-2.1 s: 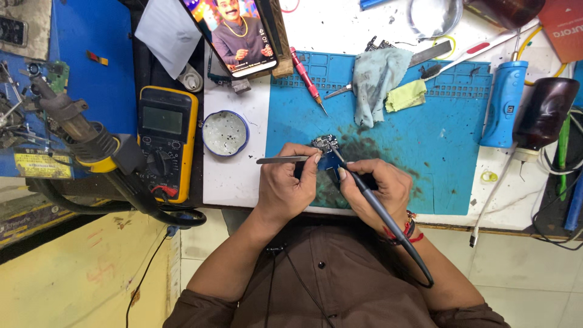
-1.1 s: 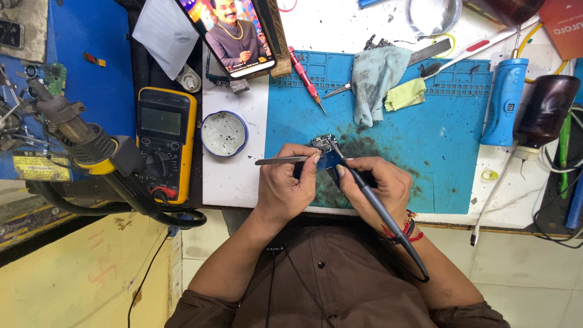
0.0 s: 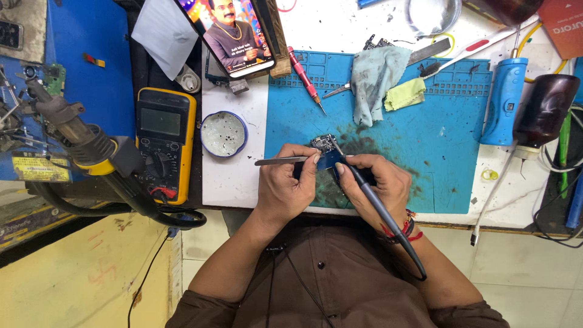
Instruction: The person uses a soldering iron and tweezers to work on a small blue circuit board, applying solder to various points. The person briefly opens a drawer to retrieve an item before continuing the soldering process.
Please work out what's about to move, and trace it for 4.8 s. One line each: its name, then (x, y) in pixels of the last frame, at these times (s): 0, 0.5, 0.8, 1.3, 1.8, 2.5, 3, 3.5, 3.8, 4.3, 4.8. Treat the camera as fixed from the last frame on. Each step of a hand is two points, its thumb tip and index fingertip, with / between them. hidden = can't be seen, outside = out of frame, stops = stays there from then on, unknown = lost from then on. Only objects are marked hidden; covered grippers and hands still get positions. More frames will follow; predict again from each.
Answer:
soldering iron: (372, 196) (372, 196) (373, 197) (373, 197) (371, 196) (374, 197) (373, 197) (381, 201) (361, 217) (330, 157) (391, 187)
metal tweezers: (287, 160) (287, 160) (287, 161) (288, 162) (287, 161) (287, 161) (287, 161) (287, 158) (276, 156) (242, 156) (285, 154)
small blue circuit board: (330, 158) (330, 157) (330, 158) (331, 159) (330, 158) (330, 158) (330, 158) (333, 159) (324, 159) (314, 145) (318, 146)
left hand: (316, 156)/(312, 153) (316, 156)/(312, 154) (317, 156)/(312, 153) (316, 157)/(312, 154) (316, 156)/(312, 153) (316, 156)/(312, 153) (316, 156)/(312, 153) (315, 153)/(312, 150) (305, 148)/(302, 146) (266, 146)/(261, 140) (313, 150)/(310, 145)
right hand: (340, 167)/(351, 159) (340, 166)/(351, 158) (341, 166)/(352, 160) (342, 167)/(353, 160) (340, 166)/(350, 158) (344, 165)/(353, 160) (343, 164)/(353, 159) (354, 168)/(359, 157) (340, 191)/(338, 177) (306, 153)/(322, 120) (359, 165)/(366, 160)

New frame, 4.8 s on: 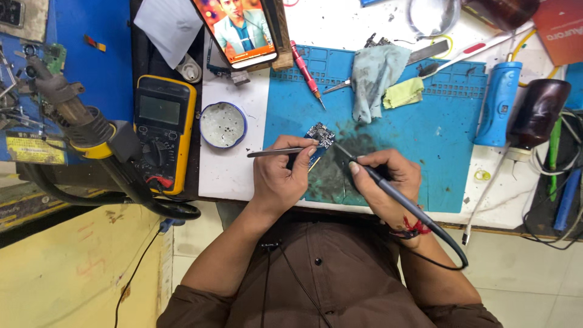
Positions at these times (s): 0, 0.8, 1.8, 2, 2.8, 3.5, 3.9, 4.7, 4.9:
right hand: (356, 165)/(362, 160) (350, 168)/(357, 166) (348, 170)/(354, 168) (347, 170)/(355, 168) (346, 170)/(353, 168) stops

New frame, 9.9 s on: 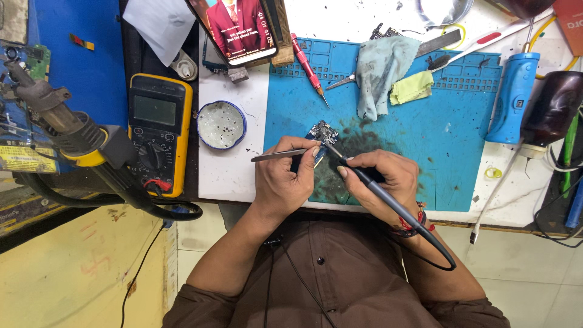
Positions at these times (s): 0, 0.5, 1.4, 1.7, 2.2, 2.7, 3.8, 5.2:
soldering iron: (377, 190) (380, 191) (385, 191) (386, 190) (386, 180) (396, 164) (378, 179) (378, 199)
metal tweezers: (285, 154) (285, 154) (285, 153) (285, 151) (281, 138) (296, 158) (275, 147) (279, 154)
small blue circuit board: (319, 142) (319, 142) (319, 141) (318, 141) (319, 134) (333, 149) (335, 153) (335, 160)
left hand: (316, 148)/(312, 144) (316, 148)/(312, 145) (315, 147)/(311, 144) (314, 145)/(310, 142) (313, 134)/(310, 131) (313, 159)/(320, 155) (309, 143)/(307, 138) (312, 148)/(306, 143)
right hand: (344, 168)/(351, 161) (348, 166)/(355, 160) (353, 162)/(359, 158) (353, 164)/(360, 160) (354, 153)/(361, 150) (366, 131)/(368, 121) (354, 157)/(363, 151) (347, 170)/(357, 170)

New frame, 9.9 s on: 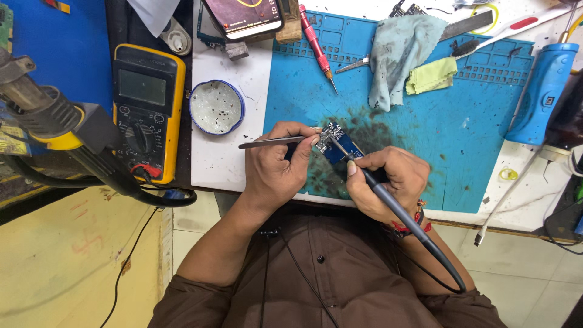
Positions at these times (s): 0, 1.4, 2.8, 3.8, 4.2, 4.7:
soldering iron: (383, 195) (382, 193) (381, 193) (353, 158) (352, 166) (345, 160)
metal tweezers: (278, 141) (278, 141) (278, 141) (252, 126) (233, 129) (233, 130)
small blue circuit board: (339, 149) (339, 149) (338, 148) (337, 134) (340, 134) (345, 125)
left hand: (315, 135)/(310, 131) (315, 135)/(310, 131) (315, 135)/(311, 131) (289, 119)/(282, 110) (261, 118)/(254, 111) (262, 120)/(255, 110)
right hand: (351, 164)/(362, 163) (351, 164)/(362, 164) (353, 165)/(362, 163) (325, 152)/(340, 116) (320, 154)/(339, 127) (320, 146)/(344, 116)

